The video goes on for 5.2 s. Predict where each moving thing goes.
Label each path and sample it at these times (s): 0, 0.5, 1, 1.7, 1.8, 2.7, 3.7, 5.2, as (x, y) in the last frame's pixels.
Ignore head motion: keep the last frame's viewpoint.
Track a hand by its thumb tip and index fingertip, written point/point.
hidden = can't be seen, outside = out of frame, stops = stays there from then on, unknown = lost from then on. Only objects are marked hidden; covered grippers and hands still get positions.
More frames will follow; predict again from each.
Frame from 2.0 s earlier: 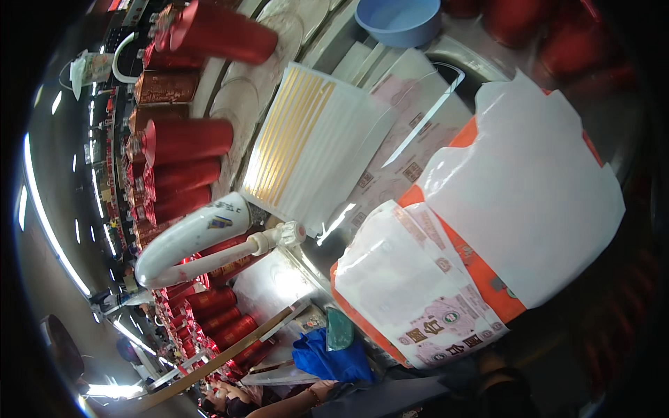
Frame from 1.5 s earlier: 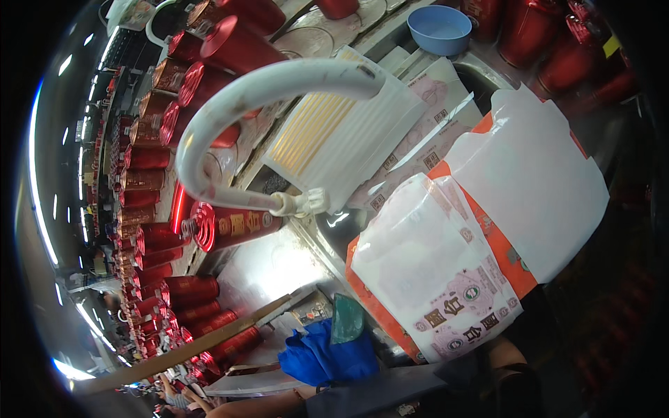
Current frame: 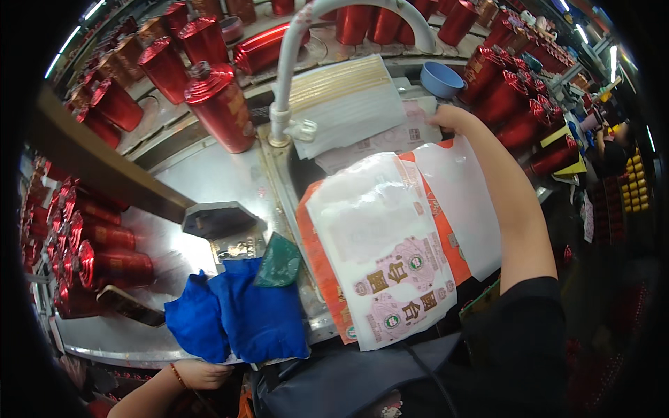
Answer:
red metallic bottle: hidden hidden hidden hidden hidden (482, 2) (243, 309) (236, 285)
green squeegee: (279, 262) (279, 262) (279, 262) (279, 262) (279, 262) (279, 262) (303, 252) (402, 262)
left hand: (216, 381)/(222, 372) (212, 376)/(219, 369) (221, 372)/(224, 366) (227, 379)/(232, 371) (227, 380)/(232, 371) (259, 386)/(255, 383) (233, 275)/(235, 247) (223, 241)/(185, 216)
right hand: (426, 124)/(432, 126) (431, 122)/(431, 117) (442, 121)/(446, 112) (381, 6)/outside (377, 1)/outside outside (317, 259)/(284, 242) (365, 259)/(373, 225)

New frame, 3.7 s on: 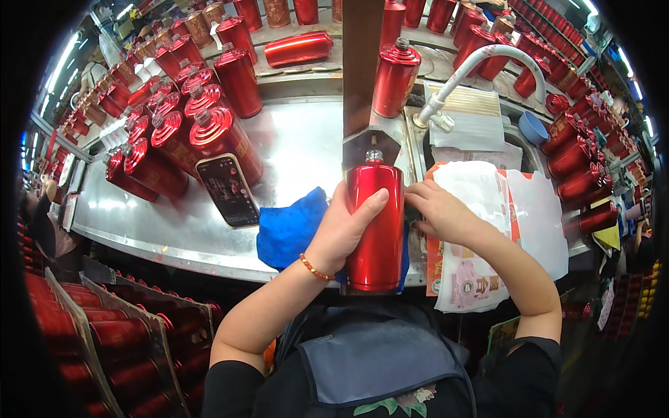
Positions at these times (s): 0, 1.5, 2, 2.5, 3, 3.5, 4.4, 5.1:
red metallic bottle: (375, 225) (376, 204) (378, 202) (378, 202) (378, 202) (378, 202) (375, 206) (376, 208)
green squeegee: (412, 213) (479, 251) (490, 222) (496, 227) (512, 253) (490, 283) (507, 217) (432, 223)
gold-lettered label decal: (467, 254) (468, 245) (476, 217) (476, 216) (472, 217) (439, 272) (489, 180) (390, 224)
left hand: (385, 191)/(373, 181) (384, 164)/(335, 140) (367, 252)/(327, 181) (359, 260)/(334, 197) (458, 285)/(454, 224) (425, 280)/(421, 267) (380, 260)/(350, 187) (384, 263)/(372, 242)
right hand: (420, 223)/(402, 198) (455, 238)/(466, 215) (464, 208)/(471, 200) (470, 214)/(471, 203) (480, 222)/(485, 214) (459, 250)/(465, 241) (496, 179)/(499, 176) (398, 188)/(399, 180)

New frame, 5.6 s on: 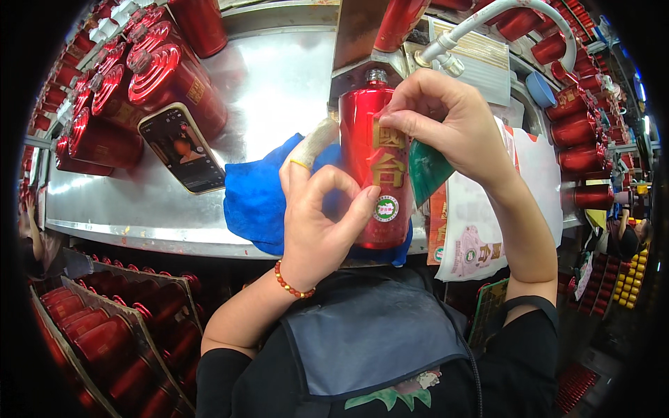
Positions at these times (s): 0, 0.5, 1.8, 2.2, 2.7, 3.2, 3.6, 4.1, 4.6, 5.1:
green squeegee: (426, 169) (423, 165) (431, 208) (432, 208) (437, 236) (430, 245) (437, 233) (432, 239) (429, 240) (434, 214)
gold-lettered label decal: (388, 167) (385, 166) (380, 161) (380, 163) (381, 159) (386, 152) (394, 148) (386, 150) (375, 150) (371, 164)
left hand: (374, 195)/(354, 196) (368, 188)/(352, 197) (380, 151)/(351, 108) (373, 163)/(340, 113) (357, 188)/(332, 135) (349, 199)/(338, 153) (350, 183)/(342, 146) (355, 186)/(341, 146) (345, 193)/(331, 153) (338, 196)/(325, 151)
right hand: (393, 118)/(393, 112) (387, 114)/(388, 106) (398, 155)/(401, 109) (402, 159)/(403, 116) (402, 203)/(404, 140) (399, 208)/(404, 149) (411, 191)/(409, 150) (406, 196)/(401, 151) (399, 200)/(396, 149) (411, 162)/(394, 147)

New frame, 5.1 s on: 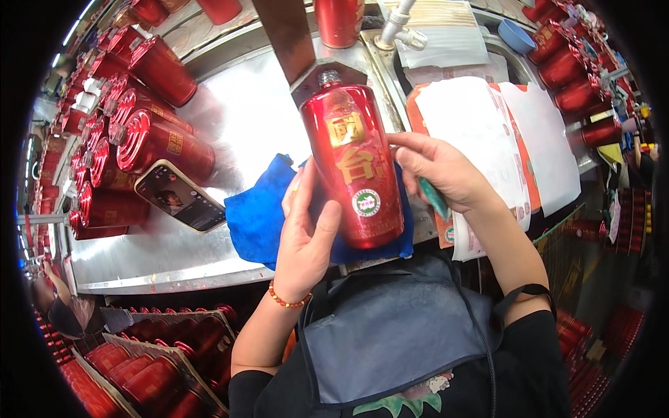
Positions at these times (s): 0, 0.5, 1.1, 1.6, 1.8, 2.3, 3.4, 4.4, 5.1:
green squeegee: (433, 196) (432, 162) (410, 97) (404, 148) (403, 150) (399, 145) (424, 157) (423, 166) (423, 160)
left hand: (330, 203)/(310, 163) (330, 109)/(316, 97) (342, 116)/(328, 96) (337, 110)/(332, 107) (337, 109)/(332, 103) (350, 132)/(312, 94) (329, 121)/(310, 99) (343, 130)/(317, 100) (336, 130)/(311, 100)
right hand: (392, 150)/(376, 140) (384, 111)/(369, 108) (399, 71)/(385, 66) (355, 108)/(352, 102) (351, 115)/(356, 108) (355, 106)/(358, 89) (362, 111)/(363, 84) (361, 133)/(361, 95) (363, 124)/(359, 95)

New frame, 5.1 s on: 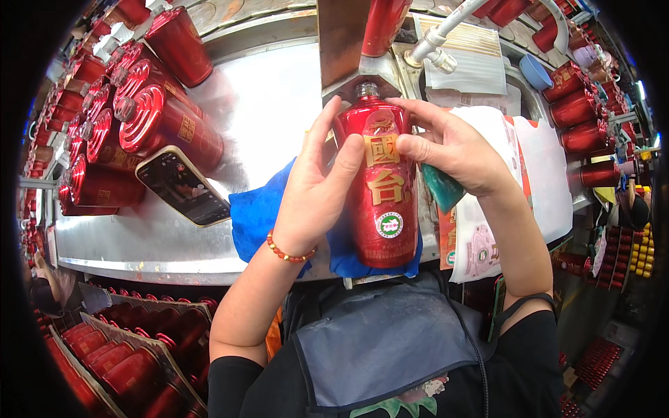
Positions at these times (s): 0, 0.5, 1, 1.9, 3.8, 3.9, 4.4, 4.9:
green squeegee: (441, 186) (440, 201) (431, 201) (433, 216) (392, 249) (396, 268) (425, 94) (430, 92)
gold-lettered label decal: (386, 184) (378, 182) (370, 181) (375, 174) (415, 173) (414, 174) (400, 194) (389, 197)
left hand: (365, 144)/(338, 105) (367, 162)/(330, 113) (362, 162)/(330, 111) (369, 183)/(340, 136) (389, 237)/(344, 171) (386, 247)/(341, 176) (389, 260)/(349, 181) (386, 263)/(352, 183)
right hand: (393, 142)/(386, 109) (402, 154)/(391, 111) (399, 156)/(386, 113) (398, 175)/(390, 126) (410, 278)/(384, 268) (408, 270)/(388, 255) (423, 109)/(418, 92) (427, 107)/(419, 90)

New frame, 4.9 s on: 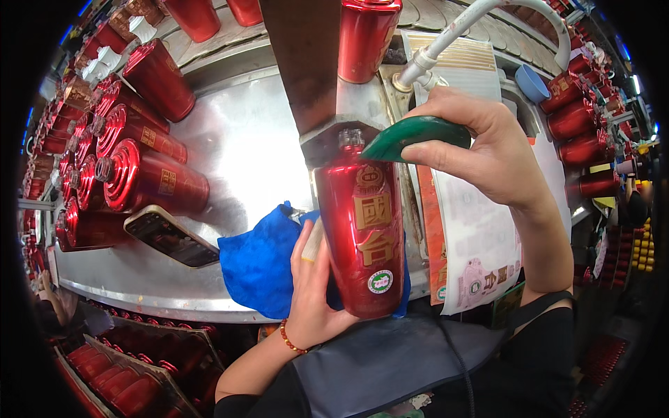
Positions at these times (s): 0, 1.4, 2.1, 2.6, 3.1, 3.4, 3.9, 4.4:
green squeegee: (415, 137) (417, 120) (389, 217) (417, 208) (439, 201) (393, 263) (381, 270) (440, 163)
left hand: (375, 300)/(337, 228) (373, 301)/(336, 230) (376, 293)/(312, 219) (374, 291)/(312, 217) (376, 294)/(313, 218) (380, 292)/(317, 213) (385, 290)/(321, 212) (309, 278)/(287, 230)
right hand: (411, 156)/(403, 135) (406, 149)/(401, 123) (410, 226)/(385, 212) (416, 222)/(410, 205) (433, 214)/(433, 194) (420, 267)/(398, 254) (407, 269)/(384, 256) (436, 175)/(433, 150)

